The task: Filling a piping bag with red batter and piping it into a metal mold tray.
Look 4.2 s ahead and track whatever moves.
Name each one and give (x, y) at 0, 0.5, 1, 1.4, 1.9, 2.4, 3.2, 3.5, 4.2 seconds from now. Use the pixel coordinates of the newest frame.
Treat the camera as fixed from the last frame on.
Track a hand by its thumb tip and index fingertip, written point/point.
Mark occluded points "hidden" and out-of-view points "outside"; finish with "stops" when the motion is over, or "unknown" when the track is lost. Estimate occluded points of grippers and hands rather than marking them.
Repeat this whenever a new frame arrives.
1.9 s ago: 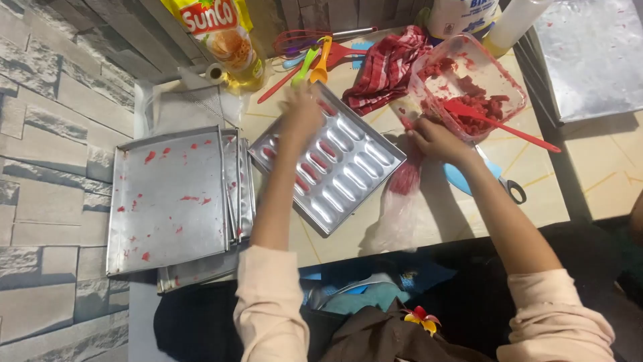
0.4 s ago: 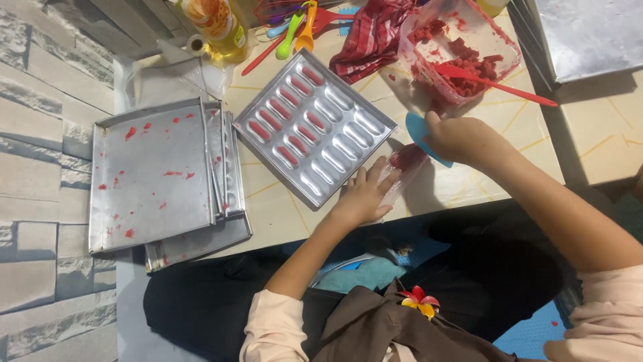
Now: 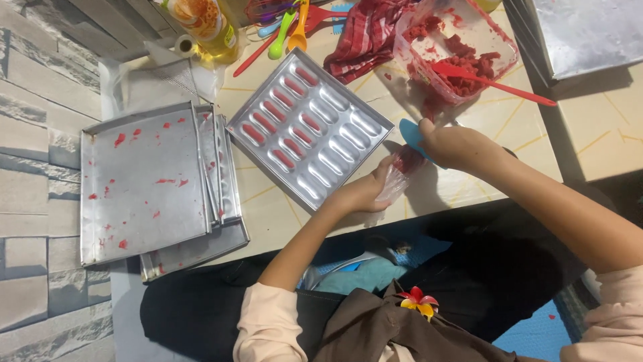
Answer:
clear piping bag with red batter: (407, 162) (408, 168) (410, 163) (411, 164) (409, 168) (404, 174) (409, 163) (404, 172) (409, 180)
blue plastic dough scraper: (415, 138) (410, 137) (405, 136) (398, 147) (399, 150) (395, 150) (421, 132) (384, 149) (392, 150)
left hand: (389, 206)/(391, 159) (403, 201)/(406, 189) (402, 196)/(410, 190) (408, 197)/(412, 205) (408, 202)/(407, 210) (406, 214)/(406, 218) (398, 207)/(404, 211) (400, 209)/(405, 216) (408, 221)/(407, 229)
right hand: (440, 146)/(438, 142) (425, 158)/(412, 153) (429, 141)/(424, 139) (428, 164)/(413, 154) (434, 179)/(409, 154) (428, 179)/(404, 152) (452, 143)/(439, 129) (415, 155)/(400, 147) (415, 158)/(398, 150)

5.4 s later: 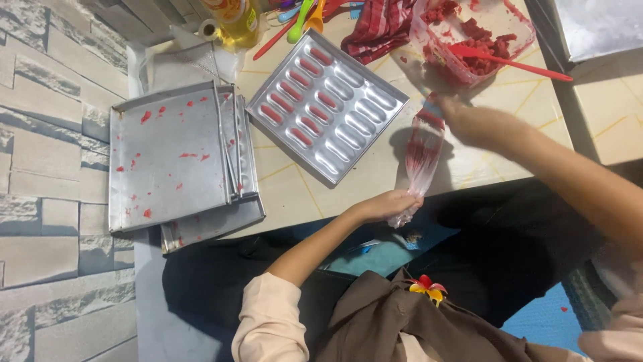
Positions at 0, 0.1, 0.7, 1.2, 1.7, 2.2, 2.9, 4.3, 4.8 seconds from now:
metal mold tray with oval cavities: (328, 107) (328, 107) (328, 107) (328, 107) (328, 107) (328, 107) (328, 107) (340, 108) (351, 113)
clear piping bag with red batter: (423, 154) (423, 153) (422, 159) (415, 165) (412, 158) (415, 146) (416, 148) (421, 124) (418, 126)
blue plastic dough scraper: (433, 109) (430, 114) (418, 135) (410, 132) (442, 129) (482, 126) stops
left hand: (419, 199)/(416, 211) (417, 197)/(414, 210) (421, 210)/(415, 219) (417, 215)/(406, 224) (412, 205)/(411, 210) (412, 184)/(409, 195) (383, 195)/(379, 182) (303, 125)/(299, 107) (288, 106)/(286, 97)
right hand: (467, 106)/(451, 104) (461, 138)/(433, 129) (442, 144)/(417, 141) (432, 149)/(404, 140) (455, 137)/(416, 113) (426, 156)/(417, 154) (429, 97)/(426, 114) (393, 96)/(406, 82) (384, 99)/(393, 90)

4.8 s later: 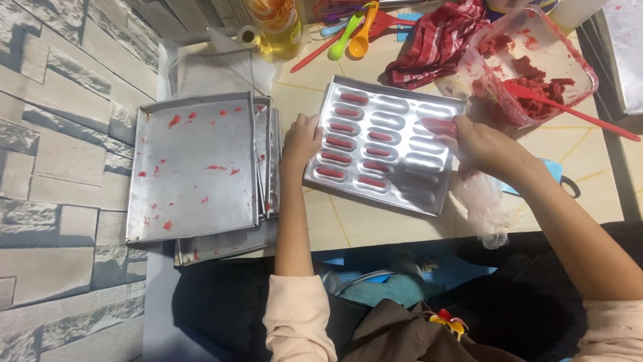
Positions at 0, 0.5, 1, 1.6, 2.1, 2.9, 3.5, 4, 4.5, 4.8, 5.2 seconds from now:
clear piping bag with red batter: (470, 178) (471, 173) (486, 146) (484, 144) (486, 143) (481, 141) (482, 145) (470, 176) (468, 168) (475, 153) (498, 135)
right hand: (437, 145)/(445, 135) (429, 142)/(430, 121) (395, 150)/(403, 135) (428, 144)/(400, 129) (431, 151)/(400, 133) (426, 151)/(401, 137) (415, 142)/(403, 136) (416, 141)/(406, 136) (414, 145)/(426, 140) (418, 120)/(418, 114) (436, 126)/(426, 124)

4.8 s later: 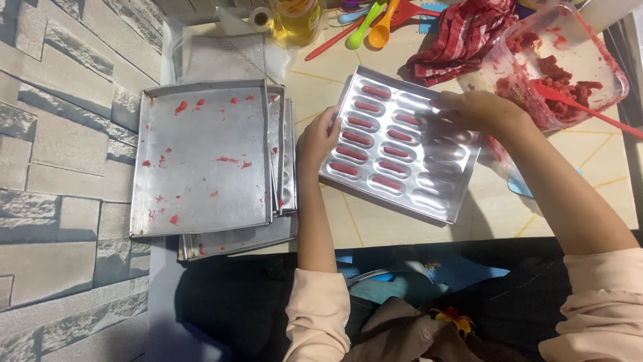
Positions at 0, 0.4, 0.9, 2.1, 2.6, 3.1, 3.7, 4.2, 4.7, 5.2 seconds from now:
clear piping bag with red batter: (496, 152) (525, 134) (522, 133) (512, 124) (512, 124) (512, 123) (494, 163) (494, 167) (505, 159) (508, 200)
right hand: (438, 115)/(438, 108) (458, 123)/(448, 120) (450, 114)/(447, 108) (433, 119)/(440, 105) (434, 114)/(437, 105) (431, 115)/(434, 111) (447, 117)/(444, 114) (458, 118)/(453, 120) (470, 141)/(471, 139) (446, 182)/(445, 173)

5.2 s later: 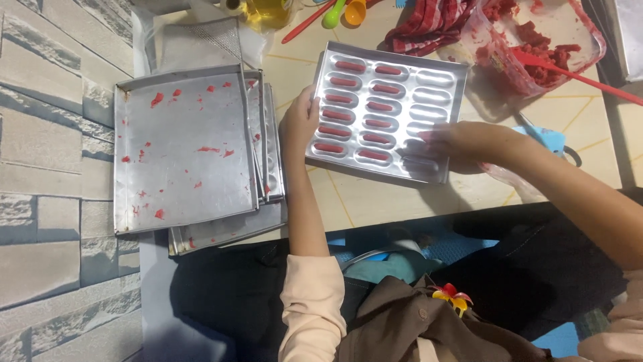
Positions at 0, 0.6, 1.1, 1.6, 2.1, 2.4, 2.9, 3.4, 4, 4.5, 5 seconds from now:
clear piping bag with red batter: (492, 168) (503, 156) (506, 153) (495, 148) (494, 147) (495, 148) (495, 149) (497, 148) (497, 145) (506, 172) (492, 167)
right hand: (431, 155)/(430, 147) (453, 163)/(445, 164) (438, 169)/(437, 167) (414, 170)/(420, 163) (411, 170)/(423, 164) (417, 170)/(432, 166) (446, 162)/(441, 161) (454, 162)/(430, 162) (445, 169)/(427, 164) (444, 155)/(450, 162) (444, 138)/(435, 130)

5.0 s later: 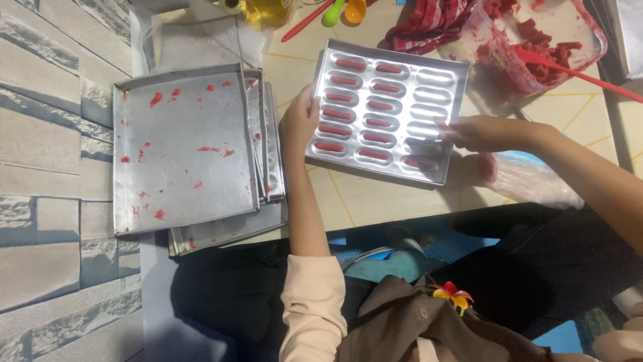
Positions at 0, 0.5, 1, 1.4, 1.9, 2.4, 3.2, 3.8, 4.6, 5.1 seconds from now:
clear piping bag with red batter: (492, 167) (491, 169) (490, 170) (486, 173) (494, 185) (494, 186) (494, 185) (492, 182) (496, 168) (494, 174)
right hand: (444, 138)/(435, 129) (426, 140)/(445, 141) (451, 148)/(437, 140) (444, 154)/(416, 152) (447, 149)/(422, 151) (448, 150)/(426, 151) (443, 153)/(433, 155) (451, 145)/(431, 151) (463, 146)/(439, 147) (474, 126)/(471, 128)

